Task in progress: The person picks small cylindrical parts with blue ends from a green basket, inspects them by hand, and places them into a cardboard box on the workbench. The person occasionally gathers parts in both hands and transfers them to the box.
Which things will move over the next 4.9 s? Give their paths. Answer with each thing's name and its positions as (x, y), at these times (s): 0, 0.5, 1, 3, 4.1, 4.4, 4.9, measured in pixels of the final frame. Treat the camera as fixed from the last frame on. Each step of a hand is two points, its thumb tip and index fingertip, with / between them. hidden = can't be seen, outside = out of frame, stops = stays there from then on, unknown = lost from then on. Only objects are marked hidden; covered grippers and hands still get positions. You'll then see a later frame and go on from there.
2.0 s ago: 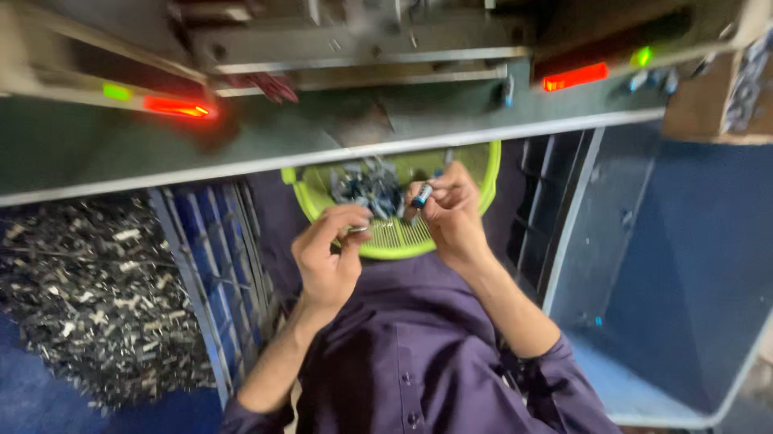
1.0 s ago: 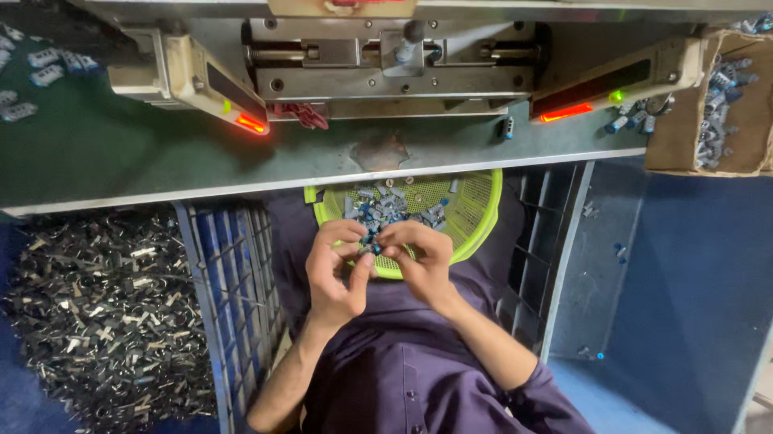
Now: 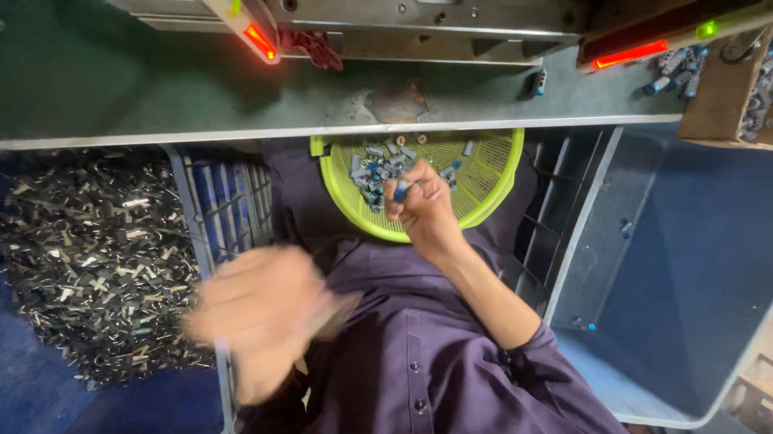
metal key with black head: hidden hidden hidden hidden hidden (396, 212) (419, 219)
left hand: (304, 320)/(308, 310) (401, 217)/(396, 208) (427, 191)/(426, 187) (383, 217)/(389, 208) (421, 209)/(419, 191) (416, 209)/(412, 199) (413, 218)/(419, 204)

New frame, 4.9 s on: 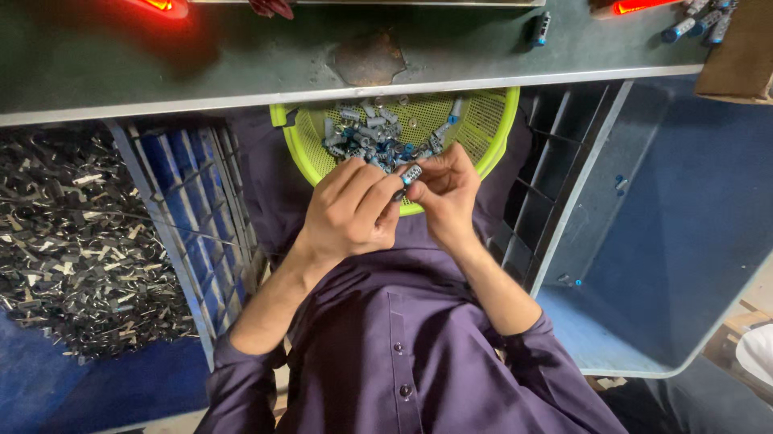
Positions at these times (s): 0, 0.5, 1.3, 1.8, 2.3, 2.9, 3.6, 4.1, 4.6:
grey lock cylinder with blue end: (409, 176) (424, 173) (395, 203) hidden hidden hidden hidden hidden hidden
grey lock cylinder with blue end: hidden hidden hidden hidden (317, 199) (363, 181) (397, 161) hidden hidden
metal key with black head: (397, 195) (313, 189) (353, 215) (256, 183) (247, 192) (308, 207) hidden hidden hidden
left hand: (391, 193)/(396, 178) (375, 202)/(359, 194) (382, 200)/(387, 202) (273, 182)/(287, 208) (272, 199)/(295, 218) (363, 187)/(347, 177) (94, 410)/(96, 406) (367, 175)/(366, 170) (368, 167)/(374, 162)
right hand: (410, 182)/(426, 166) (428, 174)/(433, 161) (395, 199)/(412, 188) unknown

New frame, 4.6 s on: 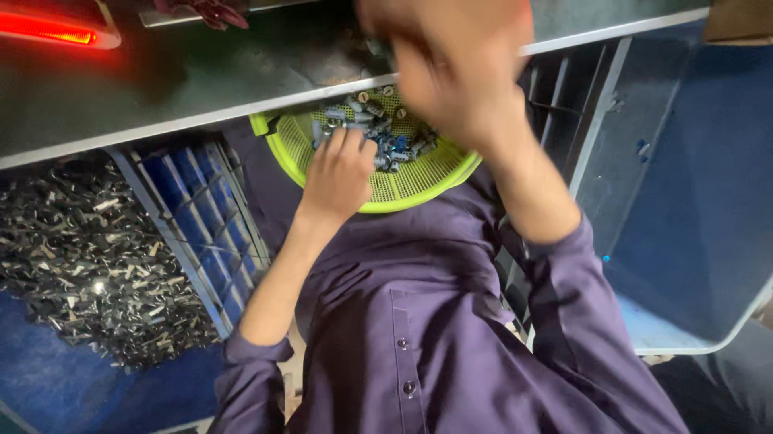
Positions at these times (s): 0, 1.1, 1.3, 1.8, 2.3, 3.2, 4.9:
grey lock cylinder with blue end: hidden (393, 199) (399, 198) (397, 202) (394, 220) (388, 272) hidden
left hand: (361, 163)/(366, 156) (394, 192)/(396, 181) (400, 200)/(397, 183) (398, 198)/(385, 186) (392, 219)/(383, 198) (381, 253)/(382, 247) (376, 163)/(379, 159)
right hand: (407, 22)/(401, 25) (392, 197)/(407, 188) (400, 195)/(407, 187) (391, 202)/(385, 192) (402, 218)/(401, 207) (400, 263)/(401, 260) unknown

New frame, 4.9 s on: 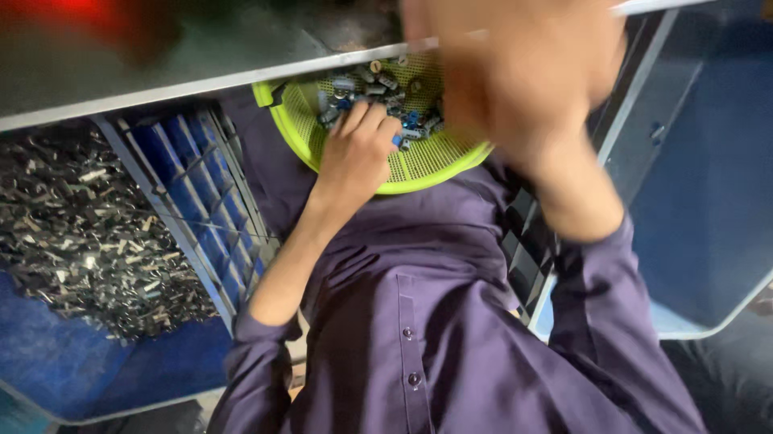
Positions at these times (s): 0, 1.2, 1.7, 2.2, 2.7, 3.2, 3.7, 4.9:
grey lock cylinder with blue end: (396, 141) (459, 62) hidden hidden hidden hidden hidden hidden
grey lock cylinder with blue end: hidden (367, 144) (370, 140) (373, 136) (385, 136) (396, 150) (403, 160) (414, 177)
left hand: (388, 138)/(390, 134) (379, 152)/(368, 134) (404, 140)/(404, 138) (373, 140)/(390, 131) (348, 152)/(368, 132) (392, 160)/(375, 159) (406, 174)/(388, 141) (410, 183)/(408, 162)

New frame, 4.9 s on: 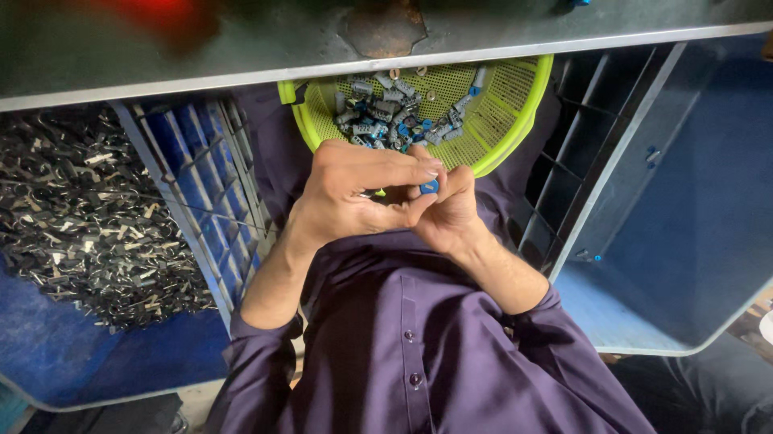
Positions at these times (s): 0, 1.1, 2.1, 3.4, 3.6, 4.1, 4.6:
grey lock cylinder with blue end: hidden (247, 52) (386, 144) hidden hidden hidden hidden
left hand: (427, 190)/(427, 171) (293, 24)/(268, 59) (354, 157)/(362, 145) (379, 146)/(383, 145) (365, 144)/(371, 137) (364, 142)/(378, 127) (353, 139)/(367, 122)

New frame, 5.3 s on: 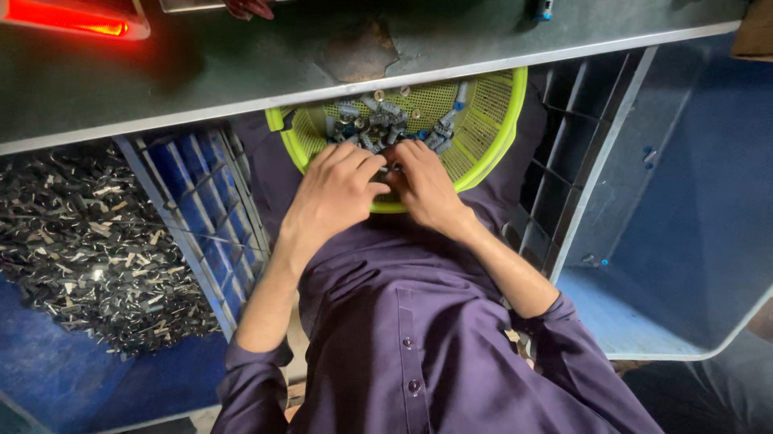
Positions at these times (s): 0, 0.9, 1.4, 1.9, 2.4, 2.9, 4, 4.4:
grey lock cylinder with blue end: (391, 169) (425, 150) hidden hidden hidden hidden hidden hidden
grey lock cylinder with blue end: hidden hidden hidden hidden (425, 157) (399, 174) (439, 152) (457, 131)
left hand: (383, 184)/(379, 164) (361, 216)/(356, 204) (377, 189)/(370, 183) (402, 160)/(400, 162) (399, 170)/(400, 163) (381, 172)/(381, 154) (386, 208)/(380, 197) (360, 203)/(359, 196)
right hand: (391, 177)/(389, 163) (419, 161)/(429, 136) unknown

